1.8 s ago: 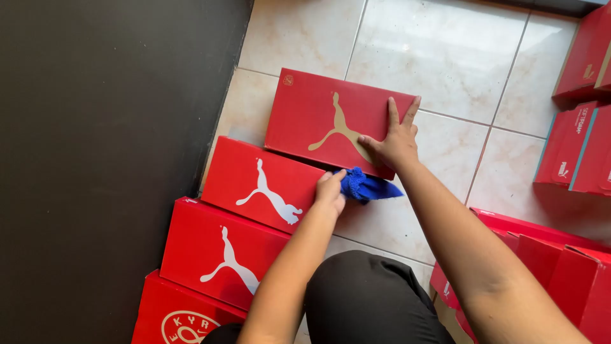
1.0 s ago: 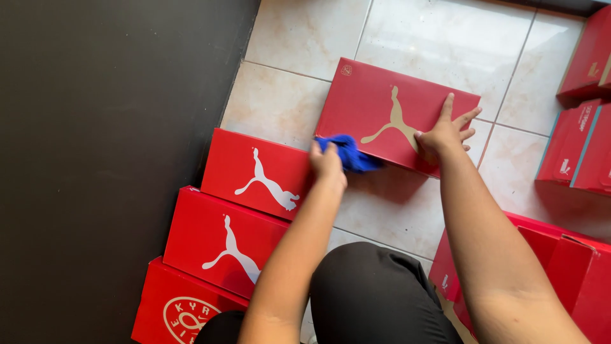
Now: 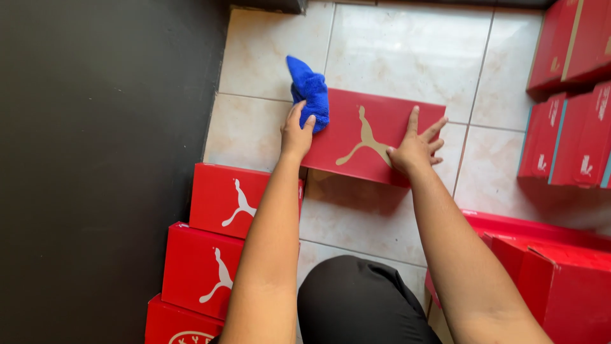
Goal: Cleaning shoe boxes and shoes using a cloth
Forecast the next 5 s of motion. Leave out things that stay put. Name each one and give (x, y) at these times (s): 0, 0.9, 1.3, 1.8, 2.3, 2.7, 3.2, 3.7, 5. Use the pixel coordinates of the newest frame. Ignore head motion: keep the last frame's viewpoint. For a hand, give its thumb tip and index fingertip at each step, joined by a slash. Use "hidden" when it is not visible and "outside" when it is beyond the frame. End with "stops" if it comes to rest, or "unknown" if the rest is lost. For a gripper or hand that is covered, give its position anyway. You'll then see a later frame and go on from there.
blue cloth: (310, 94) (280, 190) (259, 205) (262, 205) (257, 216) (210, 205) (207, 217) (212, 220) (333, 198)
red shoe box with gold Puma logo: (370, 137) (301, 130) (263, 132) (247, 139) (244, 133) stops
red shoe box with white Puma logo: (239, 203) (239, 203) (239, 203) (239, 203) (239, 203) (239, 203) (239, 203) (239, 203) (268, 211)
left hand: (313, 117)/(306, 101) (279, 224)/(276, 209) (278, 244)/(270, 234) (269, 244)/(257, 228) (252, 253)/(223, 247) (252, 253)/(224, 247) (252, 252)/(224, 247) (253, 252)/(226, 246) (264, 221)/(214, 204)
right hand: (390, 148)/(416, 109) (323, 140)/(339, 103) (284, 139)/(299, 102) (281, 159)/(283, 123) (273, 255)/(251, 230) (220, 229)/(198, 212) (221, 239)/(200, 226) (226, 236)/(204, 228) (334, 198)/(342, 183)

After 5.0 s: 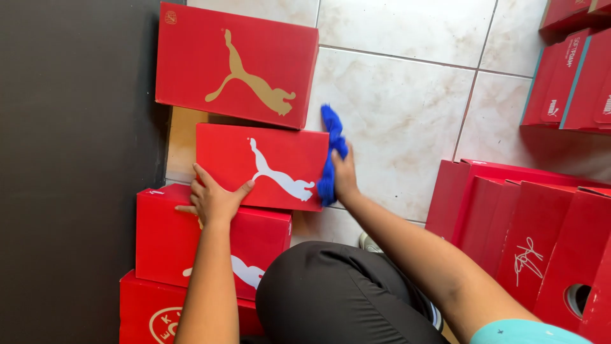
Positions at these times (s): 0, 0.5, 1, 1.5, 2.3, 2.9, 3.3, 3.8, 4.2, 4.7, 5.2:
blue cloth: (331, 153) (347, 129) (324, 145) (296, 149) (278, 157) (262, 171) (241, 177) (290, 182) (278, 180) (357, 201) (330, 194)
red shoe box with white Puma logo: (263, 167) (282, 166) (303, 177) (306, 178) (311, 184) (308, 180) (313, 181) (315, 182) (332, 164) stops
left hand: (258, 180)/(194, 162) (279, 184)/(216, 164) (291, 191)/(238, 162) (292, 192)/(237, 164) (289, 197)/(233, 161) (242, 159)/(232, 151) (245, 168)/(256, 172) (296, 183)/(305, 161) (282, 192)/(264, 166) (307, 174)/(302, 177) (310, 163)/(297, 160)
right hand: (334, 152)/(341, 136) (347, 118)/(348, 108) (304, 134)/(304, 140) (267, 127)/(274, 129) (272, 146)/(259, 136) (307, 169)/(303, 142) (310, 171)/(305, 147) (314, 171)/(307, 144) (328, 149)/(326, 121) (340, 146)/(342, 119) (338, 147)/(341, 120)

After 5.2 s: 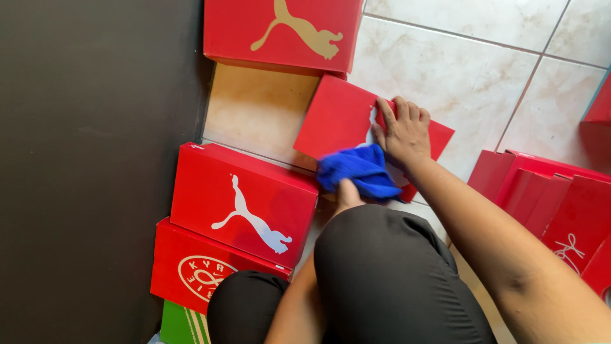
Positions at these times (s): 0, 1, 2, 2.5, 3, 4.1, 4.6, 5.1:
blue cloth: (358, 172) (394, 160) (445, 134) (341, 176) (291, 174) (361, 177) (388, 120) (395, 168)
red shoe box with white Puma logo: (370, 139) (344, 142) (345, 139) (332, 154) (325, 158) (322, 160) (316, 148) (330, 131)
left hand: (342, 139)/(329, 135) (342, 158)/(314, 125) (309, 143)/(259, 121) (256, 166)/(226, 165) (252, 179)/(223, 176) (253, 187)/(226, 187) (265, 169)/(225, 141) (307, 148)/(291, 121)
right hand: (373, 125)/(380, 97) (412, 160)/(408, 158) (397, 130)/(392, 124) (319, 170)/(302, 152) (275, 172)/(271, 155) (348, 163)/(337, 155) (376, 107)/(373, 86) (380, 142)/(394, 142)

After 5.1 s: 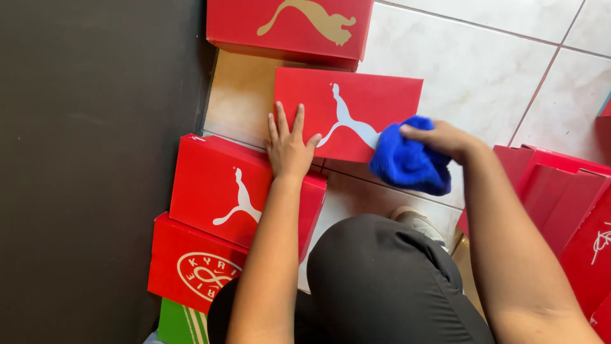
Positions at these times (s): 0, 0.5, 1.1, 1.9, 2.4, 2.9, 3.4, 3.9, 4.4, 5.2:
blue cloth: (411, 158) (322, 161) (380, 159) (391, 158) (391, 150) (343, 207) (262, 193) (230, 183) (225, 172) (288, 184)
red shoe box with white Puma logo: (346, 117) (267, 106) (264, 136) stops
left hand: (318, 136)/(302, 106) (288, 148)/(280, 123) (289, 172)/(248, 160) (302, 193)/(251, 161) (307, 184)/(256, 154) (271, 236)/(238, 230) (259, 263)/(233, 257) stops
right hand: (397, 130)/(409, 131) (308, 139)/(324, 144) (392, 141)/(404, 147) (417, 145)/(419, 153) (415, 138)/(416, 140) (347, 216)/(348, 198) (263, 207)/(237, 201) (230, 203)/(211, 191) (227, 193)/(204, 180) (296, 202)/(293, 171)

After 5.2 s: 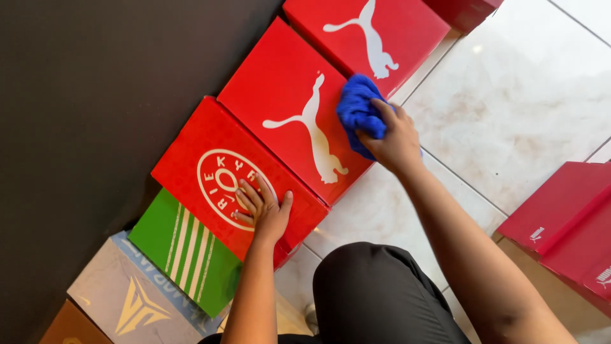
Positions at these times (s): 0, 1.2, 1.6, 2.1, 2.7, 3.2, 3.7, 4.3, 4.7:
blue cloth: (361, 113) (381, 163) (479, 135) (420, 153) (391, 119) (347, 155) (300, 116) (324, 78) (281, 136)
larger red shoe box with white Puma logo: (301, 113) (310, 112) (314, 114) (352, 161) (353, 160) (359, 160) stops
left hand: (289, 191)/(257, 174) (335, 179)/(328, 153) (339, 184)/(333, 156) (368, 223)/(363, 187) (369, 228)/(368, 188) (359, 177)/(337, 140) (303, 141)/(303, 112) (323, 62)/(317, 54) (283, 127)/(274, 116)
right hand: (359, 136)/(373, 101) (368, 163)/(374, 150) (486, 142)/(496, 138) (414, 145)/(418, 149) (390, 128)/(391, 135) (399, 170)/(377, 139) (380, 172)/(388, 139) stops

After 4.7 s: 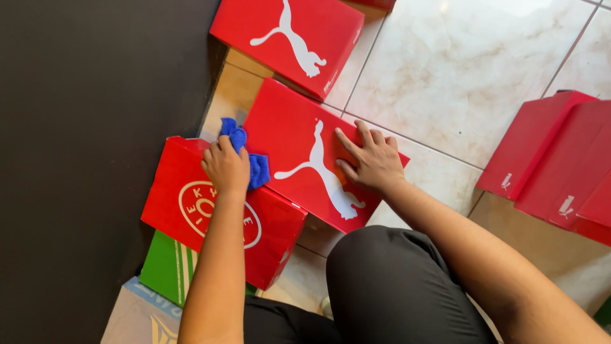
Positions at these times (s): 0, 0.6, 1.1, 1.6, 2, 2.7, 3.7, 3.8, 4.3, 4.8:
blue cloth: (244, 153) (267, 160) (282, 162) (343, 204) (350, 210) (342, 237) (343, 182) (339, 186) (320, 263) (245, 213)
larger red shoe box with white Puma logo: (318, 158) (352, 161) (347, 156) (342, 160) (344, 159) (350, 153) (299, 161) (313, 205) (311, 220) (318, 216)
left hand: (243, 144)/(232, 137) (264, 164)/(239, 154) (277, 165)/(259, 167) (340, 213)/(340, 203) (331, 205)/(342, 199) (338, 220)/(349, 212) (316, 177)/(323, 148) (300, 172)/(304, 139) (313, 244)/(307, 227) (215, 226)/(194, 214)
right hand: (340, 160)/(338, 128) (379, 164)/(376, 131) (377, 164)/(376, 131) (377, 164)/(375, 132) (380, 164)/(377, 132) (390, 149)/(398, 125) (386, 216)/(388, 208) (401, 249)/(372, 237) (332, 309)/(306, 220) (242, 231)/(234, 211)

